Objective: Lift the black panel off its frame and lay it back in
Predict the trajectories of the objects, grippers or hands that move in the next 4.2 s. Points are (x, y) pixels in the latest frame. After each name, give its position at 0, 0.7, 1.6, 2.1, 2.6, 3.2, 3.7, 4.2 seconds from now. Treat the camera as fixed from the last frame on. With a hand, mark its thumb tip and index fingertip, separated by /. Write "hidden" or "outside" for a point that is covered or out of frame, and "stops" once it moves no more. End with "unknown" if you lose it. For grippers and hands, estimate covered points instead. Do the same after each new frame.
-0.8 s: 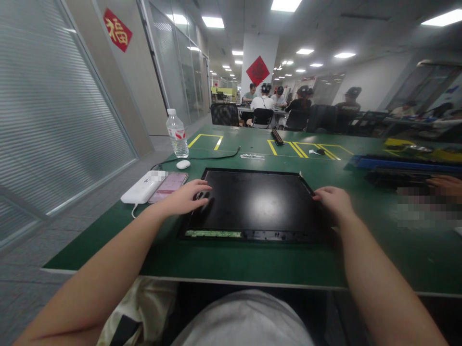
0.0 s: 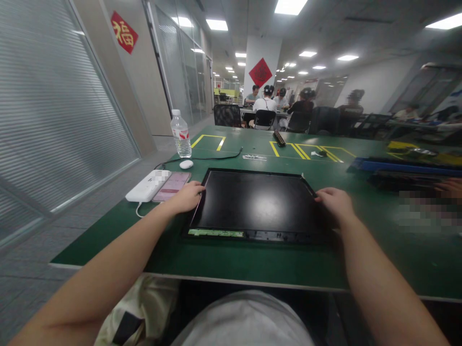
left hand: (199, 195)/(207, 190) (198, 200)/(206, 189) (199, 198)/(206, 189) (201, 194)/(210, 185) (201, 191)/(208, 181) (208, 189)/(207, 178) (212, 192)/(206, 177) (212, 191)/(212, 178)

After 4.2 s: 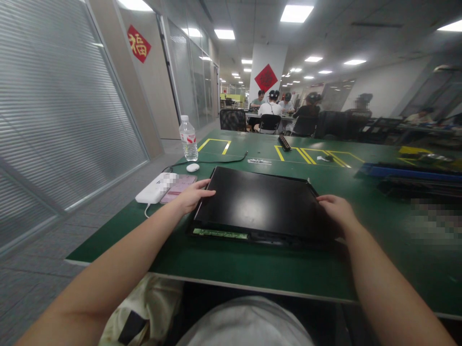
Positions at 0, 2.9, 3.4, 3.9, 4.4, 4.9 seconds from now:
thin black display panel: (263, 202) (353, 189) (352, 189) (343, 190) (343, 189) (336, 183)
left hand: (217, 195)/(217, 182) (219, 201)/(221, 195) (219, 202)/(221, 196) (212, 200)/(221, 195) (211, 202)/(221, 196) (215, 192)/(218, 186)
right hand: (321, 203)/(316, 201) (385, 199)/(399, 200) (367, 202)/(378, 199) (360, 205)/(365, 199) (356, 201)/(361, 198) (361, 192)/(370, 190)

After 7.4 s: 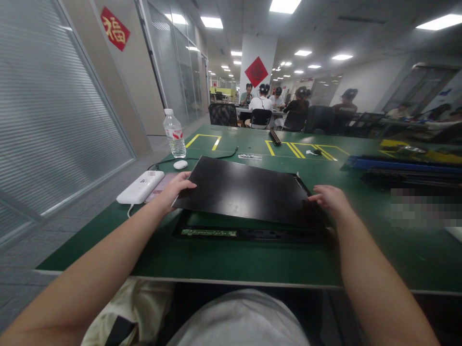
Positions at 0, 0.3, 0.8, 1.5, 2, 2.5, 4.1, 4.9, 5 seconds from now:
left hand: (197, 187)/(197, 175) (201, 189)/(201, 178) (203, 189)/(202, 180) (206, 191)/(207, 182) (207, 193)/(208, 181) (207, 193)/(209, 180) (204, 191)/(204, 179) (204, 186)/(203, 178) (204, 187)/(202, 180)

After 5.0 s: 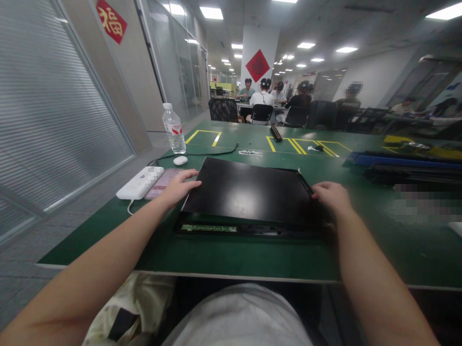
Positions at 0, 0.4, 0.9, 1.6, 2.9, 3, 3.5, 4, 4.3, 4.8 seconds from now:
left hand: (204, 182)/(202, 176) (207, 189)/(203, 184) (207, 193)/(203, 186) (205, 193)/(203, 187) (205, 193)/(204, 183) (206, 196)/(205, 183) (198, 222)/(214, 195) (199, 222)/(217, 196) stops
right hand: (315, 189)/(312, 190) (314, 189)/(312, 190) (314, 189)/(312, 190) (315, 190)/(312, 189) (315, 191)/(311, 189) (315, 191)/(311, 190) (315, 192)/(311, 190) (301, 191)/(295, 183) (300, 194)/(293, 189) (301, 193)/(294, 189)

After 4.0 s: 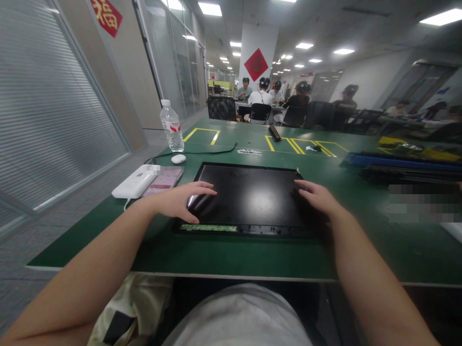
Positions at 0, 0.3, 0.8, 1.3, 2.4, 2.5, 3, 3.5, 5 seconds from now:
left hand: (198, 221)/(217, 195) (197, 221)/(218, 195) (199, 219)/(218, 195) (199, 190)/(201, 186) (194, 190)/(201, 186) (194, 189)/(200, 185) (193, 188)/(200, 181) (194, 185)/(203, 173) (205, 185)/(203, 174)
right hand: (300, 191)/(294, 183) (299, 194)/(292, 189) (300, 193)/(293, 189) (313, 194)/(308, 191) (313, 201)/(306, 196) stops

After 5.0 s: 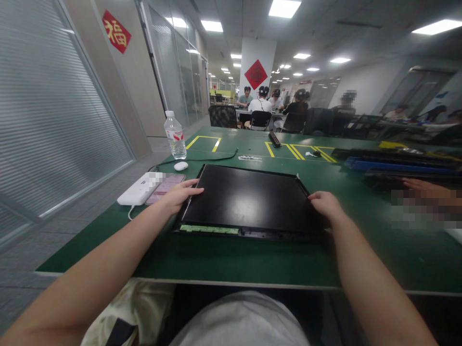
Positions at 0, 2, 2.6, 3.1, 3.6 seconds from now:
thin black display panel: (251, 197) (251, 188) (258, 181) (297, 167) (340, 175)
left hand: (206, 192)/(204, 180) (196, 179)/(198, 165) (198, 178)/(200, 171) (202, 183)/(199, 175) (205, 195)/(207, 189)

